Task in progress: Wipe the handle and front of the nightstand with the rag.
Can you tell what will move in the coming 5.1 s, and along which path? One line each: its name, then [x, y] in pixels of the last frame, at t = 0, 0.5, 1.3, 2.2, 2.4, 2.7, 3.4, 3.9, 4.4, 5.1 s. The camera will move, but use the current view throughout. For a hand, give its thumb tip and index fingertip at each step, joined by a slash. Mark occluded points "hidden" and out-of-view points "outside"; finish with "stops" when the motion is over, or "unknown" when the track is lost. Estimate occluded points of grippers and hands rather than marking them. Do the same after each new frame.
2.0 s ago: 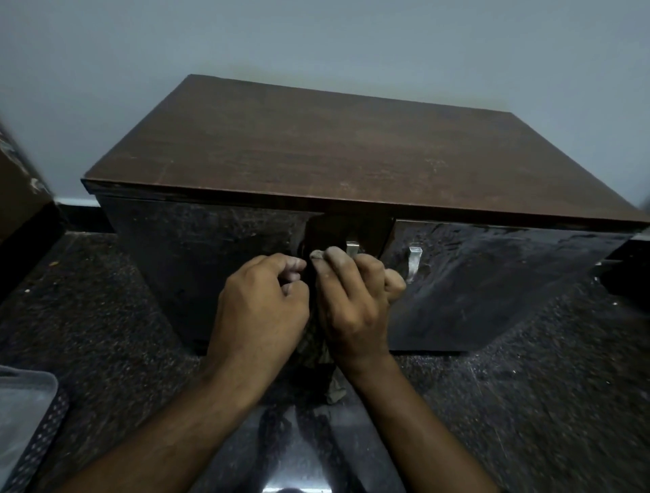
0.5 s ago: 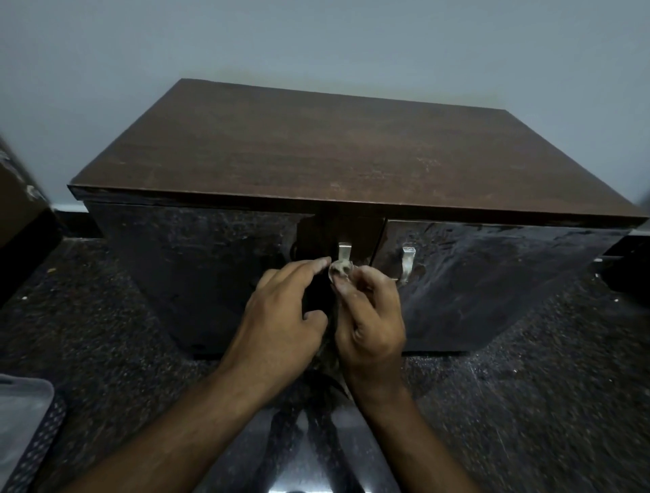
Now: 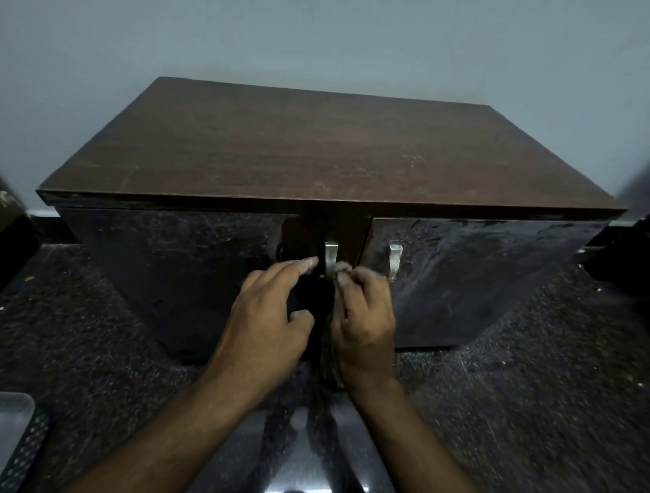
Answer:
striped cloth rag: [327, 346] [319, 355] [322, 339] [328, 334] [326, 312] [319, 328] [320, 327] [320, 334] [318, 340] [310, 345]
left hand: [300, 310]/[316, 252] [300, 309]/[316, 252] [306, 311]/[312, 249] [307, 306]/[313, 249] [304, 302]/[312, 249] [305, 303]/[311, 248] [302, 307]/[312, 250] [304, 308]/[312, 249] [300, 303]/[310, 252] [283, 293]/[304, 254]
right hand: [345, 282]/[344, 273] [348, 295]/[346, 294] [346, 276]/[338, 261] [343, 269]/[334, 255] [353, 259]/[349, 239] [338, 275]/[339, 262] [345, 252]/[341, 241] [342, 255]/[340, 241] [336, 267]/[332, 263] [318, 288]/[326, 294]

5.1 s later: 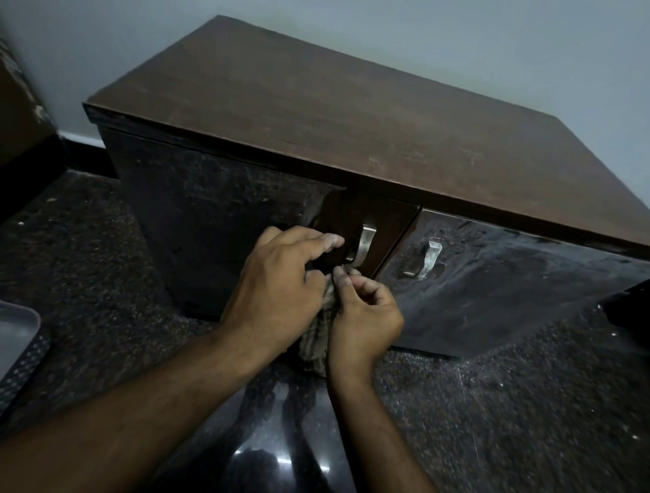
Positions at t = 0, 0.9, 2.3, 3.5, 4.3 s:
striped cloth rag: [321, 325] [336, 307] [346, 304] stops
left hand: [309, 267]/[338, 231] [310, 267]/[338, 233] [313, 272]/[341, 234] [310, 276]/[341, 236] [319, 283]/[348, 239]
right hand: [341, 270]/[348, 278] [382, 264]/[399, 250] [391, 258]/[391, 250] [387, 263]/[389, 263] [384, 260]/[385, 263]

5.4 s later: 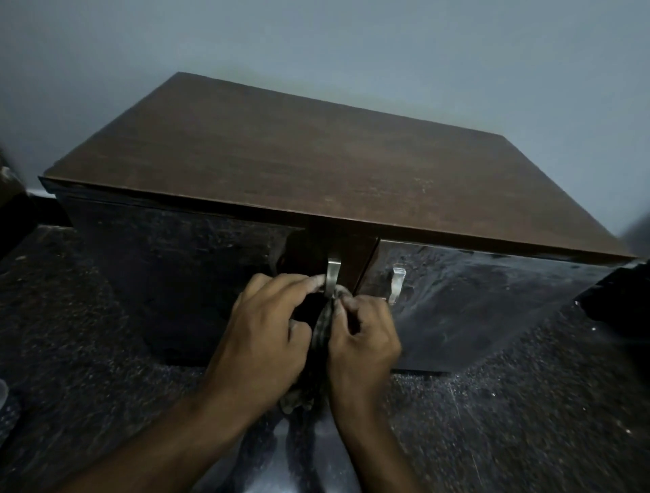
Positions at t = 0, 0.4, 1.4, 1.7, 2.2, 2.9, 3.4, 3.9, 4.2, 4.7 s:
striped cloth rag: [320, 341] [358, 332] [356, 347] [352, 351] [354, 352] [359, 354] [369, 349] [398, 316] [386, 331] [375, 346]
left hand: [295, 319]/[320, 272] [335, 326]/[369, 277] [334, 337]/[358, 277] [329, 338]/[354, 282] [326, 337]/[349, 280] [340, 346]/[362, 289] [337, 341]/[357, 285] [384, 350]/[401, 289] [380, 346]/[388, 282] [364, 339]/[367, 278]
right hand: [343, 305]/[345, 305] [408, 264]/[407, 271] [395, 271]/[393, 270] [388, 284]/[386, 286] [395, 289]/[398, 292] [394, 304]/[408, 289] [417, 294]/[413, 277] [438, 267]/[440, 257] [423, 295]/[424, 284] [411, 302]/[412, 297]

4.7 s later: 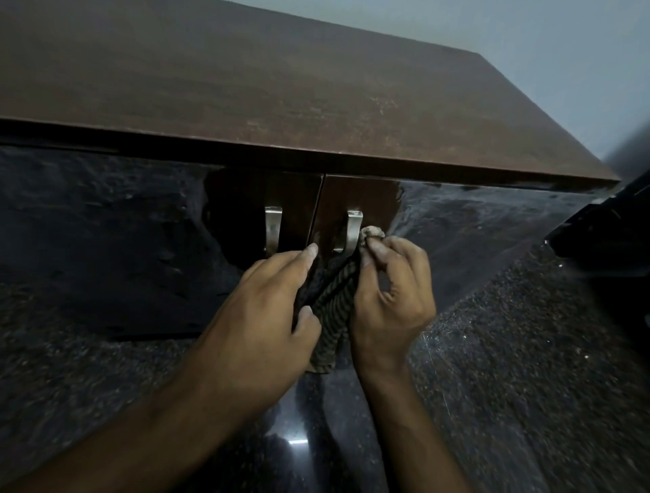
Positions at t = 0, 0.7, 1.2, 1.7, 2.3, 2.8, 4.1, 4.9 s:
striped cloth rag: [335, 303] [336, 301] [313, 302] [306, 306] [306, 308] [325, 300] [326, 287] [331, 293]
left hand: [317, 297]/[317, 226] [319, 302]/[320, 225] [306, 299]/[309, 226] [303, 307]/[302, 226] [298, 313]/[301, 240] [316, 311]/[322, 230] [313, 310]/[321, 232] [307, 308]/[312, 231]
right hand: [374, 251]/[374, 245] [369, 242]/[369, 232] [340, 263]/[347, 257] [325, 255]/[331, 271] [331, 248]/[325, 236] [349, 275]/[349, 267] [364, 217]/[370, 206] [368, 218]/[371, 208]

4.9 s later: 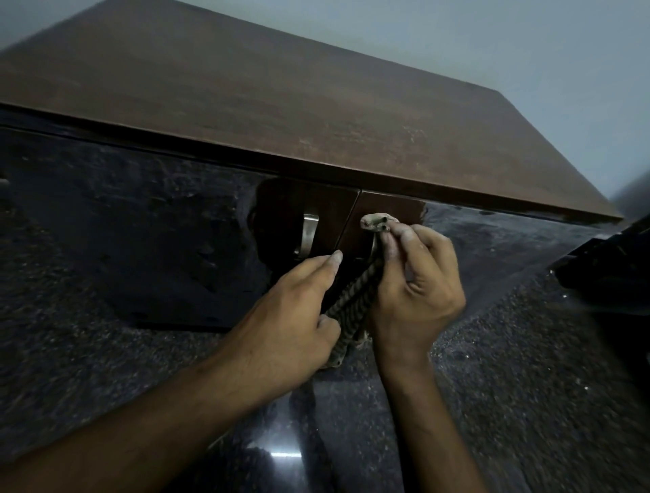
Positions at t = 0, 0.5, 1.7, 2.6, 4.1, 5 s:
striped cloth rag: [354, 297] [341, 310] [328, 307] [349, 311] [343, 312] [311, 321]
left hand: [331, 309]/[342, 239] [332, 310]/[346, 240] [324, 312]/[337, 242] [331, 312]/[347, 246] [319, 288]/[333, 259] [309, 268]/[312, 261]
right hand: [394, 232]/[396, 223] [365, 278]/[362, 268] [353, 284]/[354, 283] [387, 258]/[386, 252] [387, 256]/[390, 248] [333, 266]/[333, 262]

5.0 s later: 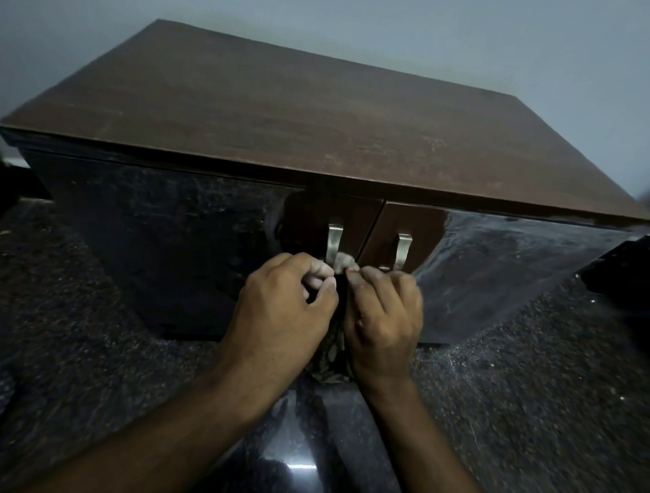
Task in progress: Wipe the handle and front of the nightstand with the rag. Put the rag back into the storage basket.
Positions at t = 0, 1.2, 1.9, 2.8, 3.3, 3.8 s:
striped cloth rag: [336, 330] [373, 275] [342, 326] [21, 380] outside outside
left hand: [335, 278]/[337, 272] [352, 346]/[318, 293] [326, 312]/[343, 304] outside outside outside
right hand: [356, 275]/[356, 272] [422, 210]/[429, 200] [373, 293]/[315, 312] [5, 366]/outside outside outside

